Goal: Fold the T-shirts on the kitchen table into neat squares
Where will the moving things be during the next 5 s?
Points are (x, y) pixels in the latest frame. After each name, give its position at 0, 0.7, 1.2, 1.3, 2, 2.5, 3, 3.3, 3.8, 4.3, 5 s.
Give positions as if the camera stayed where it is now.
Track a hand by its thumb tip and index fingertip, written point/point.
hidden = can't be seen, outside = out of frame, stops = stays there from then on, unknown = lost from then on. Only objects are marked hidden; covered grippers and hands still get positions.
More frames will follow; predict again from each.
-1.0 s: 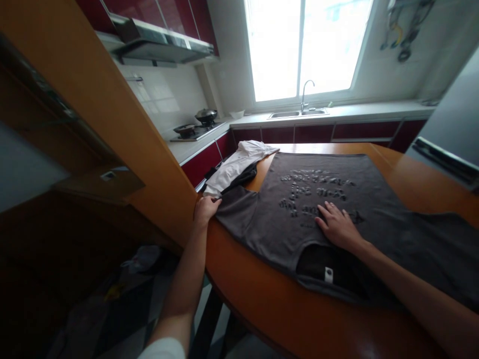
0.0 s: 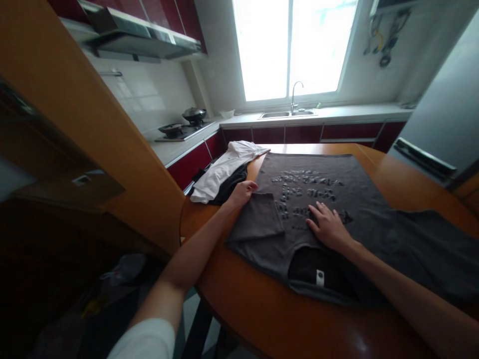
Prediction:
left hand: (255, 188)/(259, 188) (261, 196)/(268, 198) (267, 201)/(273, 198) (267, 201)/(273, 198) (269, 199)/(275, 194) (274, 207)/(276, 196) (274, 208)/(276, 196) (274, 208)/(276, 196) (275, 210)/(277, 196) (275, 208)/(277, 196) (268, 198)/(271, 190)
right hand: (309, 219)/(309, 207) (290, 257)/(276, 232) (294, 243)/(281, 230) (294, 243)/(283, 236) (293, 245)/(283, 233) (293, 245)/(284, 238) (234, 274)/(231, 255) (231, 280)/(230, 257) (232, 268)/(230, 251) (262, 248)/(257, 228) (279, 247)/(274, 227)

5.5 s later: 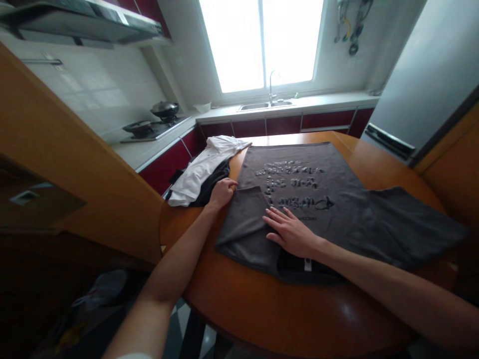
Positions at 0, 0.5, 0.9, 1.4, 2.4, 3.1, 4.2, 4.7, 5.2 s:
dark grey printed T-shirt: (302, 199) (302, 199) (301, 200) (299, 198) (299, 198) (299, 198) (299, 198) (291, 197) (290, 195)
left hand: (230, 187)/(238, 185) (230, 192)/(237, 191) (254, 193)/(259, 187) (262, 201)/(261, 188) stops
right hand: (267, 236)/(261, 219) (267, 235)/(263, 221) (267, 236)/(263, 221) (267, 236)/(263, 220) (267, 235)/(264, 219) (265, 241)/(261, 218) (273, 223)/(267, 207) (432, 205)/(436, 200) (451, 211)/(446, 208)

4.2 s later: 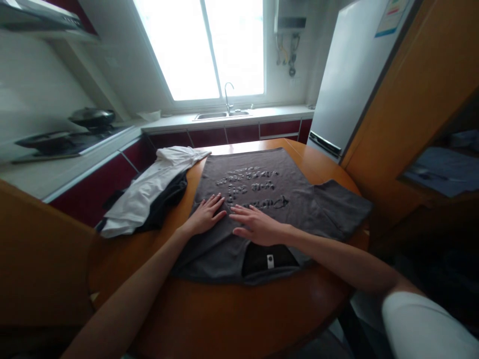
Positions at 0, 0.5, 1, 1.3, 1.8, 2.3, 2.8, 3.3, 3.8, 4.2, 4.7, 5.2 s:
right hand: (234, 232)/(227, 217) (353, 192)/(355, 187) (364, 194)/(361, 192) (331, 173)/(329, 170) (306, 175)/(300, 175) (301, 193)/(303, 180) (301, 206)/(298, 193) (279, 196)/(285, 185) (283, 192)/(293, 182) (289, 190)/(299, 182) (323, 193)/(324, 182) (297, 184)/(301, 171)

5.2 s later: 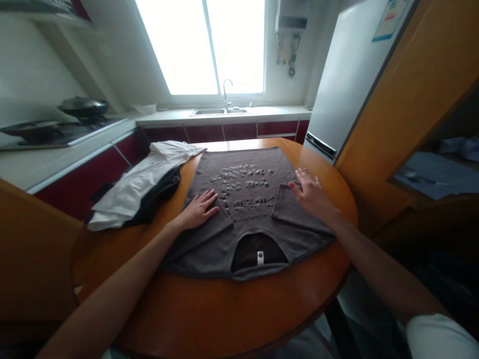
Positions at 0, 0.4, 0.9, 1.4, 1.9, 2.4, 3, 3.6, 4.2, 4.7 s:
left hand: (218, 208)/(218, 195) (218, 209)/(218, 194) (224, 218)/(225, 201) (224, 218)/(225, 201) (217, 218)/(226, 203) (233, 288)/(231, 279) (225, 295)/(229, 280) (225, 291)/(230, 280) (224, 282)/(227, 280) (220, 285)/(233, 273)
right hand: (290, 183)/(295, 170) (261, 201)/(266, 188) (261, 204)/(265, 195) stops

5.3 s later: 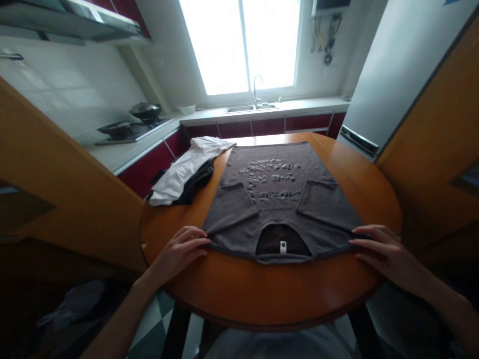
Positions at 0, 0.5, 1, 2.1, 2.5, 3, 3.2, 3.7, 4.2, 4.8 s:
dark grey printed T-shirt: (275, 192) (276, 193) (275, 194) (273, 202) (271, 195) (271, 189) (272, 183) (271, 179) stops
left hand: (205, 249)/(209, 242) (203, 246)/(208, 244) (201, 243)/(209, 243) (192, 249)/(198, 248) (193, 217)/(199, 214) (215, 198)/(215, 197) (212, 187)/(213, 186) (220, 181)/(222, 181) (221, 176)/(223, 176) (222, 177)/(223, 177)
right hand: (359, 253)/(351, 244) (362, 248)/(355, 243) (361, 243)/(356, 242) (374, 245)/(366, 246) (359, 200)/(354, 202) (322, 182)/(323, 187) (325, 173)/(325, 178) (315, 170)/(316, 174) stops

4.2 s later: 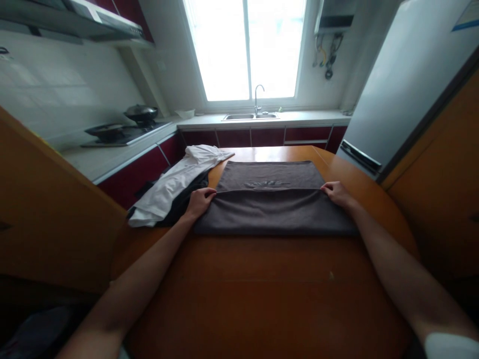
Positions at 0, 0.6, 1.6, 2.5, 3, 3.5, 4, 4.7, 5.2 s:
left hand: (216, 193)/(218, 192) (217, 194)/(219, 193) (271, 207)/(267, 194) (243, 188)/(245, 185) (224, 196)/(222, 195) (227, 190)/(226, 187) (268, 206)/(265, 194) unknown
right hand: (321, 188)/(319, 191) (321, 190)/(318, 192) (281, 203)/(284, 191) (322, 192)/(323, 189) (327, 193)/(328, 194) (326, 190)/(328, 190) (297, 199)/(301, 190) (286, 205)/(290, 193) (309, 191)/(316, 184)

